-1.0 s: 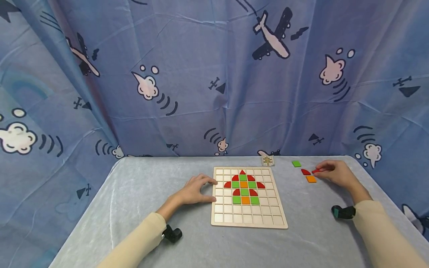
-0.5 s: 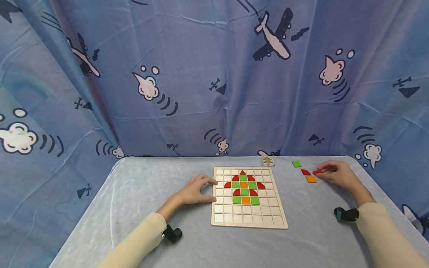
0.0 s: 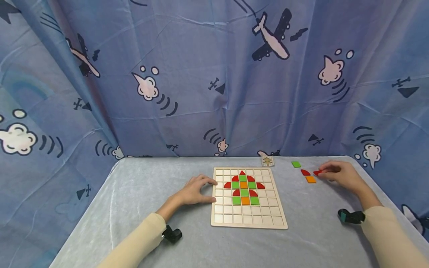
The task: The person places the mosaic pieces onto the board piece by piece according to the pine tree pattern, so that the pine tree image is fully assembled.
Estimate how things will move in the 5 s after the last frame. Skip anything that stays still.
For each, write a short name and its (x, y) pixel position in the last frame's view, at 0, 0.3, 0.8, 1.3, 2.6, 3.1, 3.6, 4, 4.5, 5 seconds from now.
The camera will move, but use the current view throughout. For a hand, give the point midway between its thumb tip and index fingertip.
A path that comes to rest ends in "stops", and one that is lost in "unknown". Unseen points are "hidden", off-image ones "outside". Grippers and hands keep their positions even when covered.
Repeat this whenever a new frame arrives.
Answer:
red quarter-circle mosaic piece: (318, 173) (317, 173) (309, 175) (294, 179) (262, 195) (251, 198) (243, 199) (237, 201) (232, 203) (230, 200)
right hand: (324, 172) (324, 173) (316, 175) (302, 178) (269, 193) (259, 198) (247, 197) (242, 199) (239, 200) (237, 196)

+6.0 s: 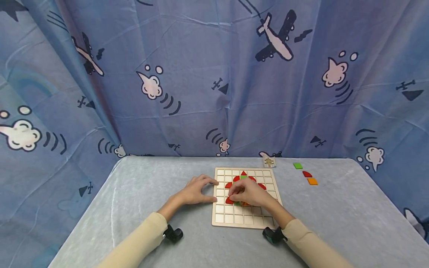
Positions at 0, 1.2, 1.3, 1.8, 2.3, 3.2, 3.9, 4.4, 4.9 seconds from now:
right hand: (237, 198) (237, 198) (237, 198) (237, 199) (247, 196) (298, 176) (314, 171) (311, 172) (310, 173)

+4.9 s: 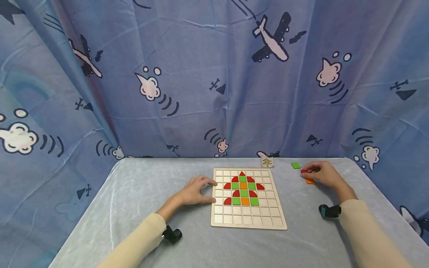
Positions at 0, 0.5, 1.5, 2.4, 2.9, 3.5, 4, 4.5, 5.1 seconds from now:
red quarter-circle mosaic piece: (305, 172) (306, 170) (298, 173) (284, 184) (276, 193) (270, 197) (265, 202) stops
right hand: (308, 173) (309, 171) (301, 174) (289, 186) (282, 193) (276, 197) (272, 201) stops

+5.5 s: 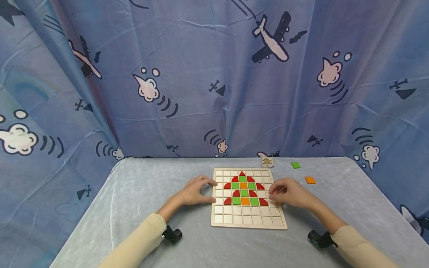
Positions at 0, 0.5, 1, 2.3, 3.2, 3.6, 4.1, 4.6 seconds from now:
right hand: (276, 196) (294, 184) (305, 176) (300, 165) (300, 166) (301, 164) (300, 164) (296, 169)

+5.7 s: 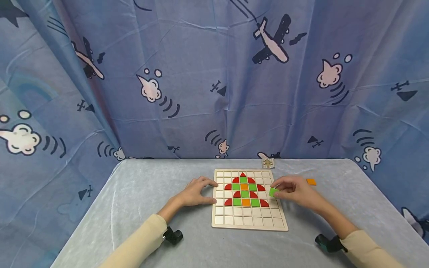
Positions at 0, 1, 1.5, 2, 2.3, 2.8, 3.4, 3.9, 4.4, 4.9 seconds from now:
green square mosaic piece: (273, 192) (253, 210) (248, 211) stops
right hand: (279, 191) (261, 208) (255, 210) (254, 210) (258, 209) (279, 202) (306, 189) (321, 183) (321, 178) (315, 181)

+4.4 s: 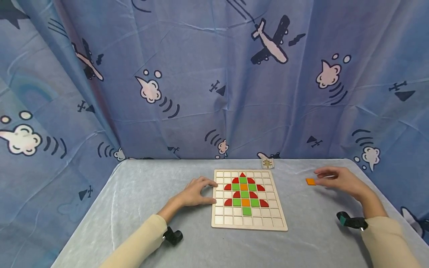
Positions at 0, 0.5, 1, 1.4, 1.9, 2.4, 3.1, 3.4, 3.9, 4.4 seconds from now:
orange square mosaic piece: (310, 182) (310, 181) (311, 182) (313, 181) (312, 183) (306, 184) (294, 189) (287, 191) (276, 194) (264, 203)
right hand: (320, 177) (314, 180) (315, 183) (317, 183) (317, 182) (312, 182) (300, 187) (294, 189) (284, 192) (272, 202)

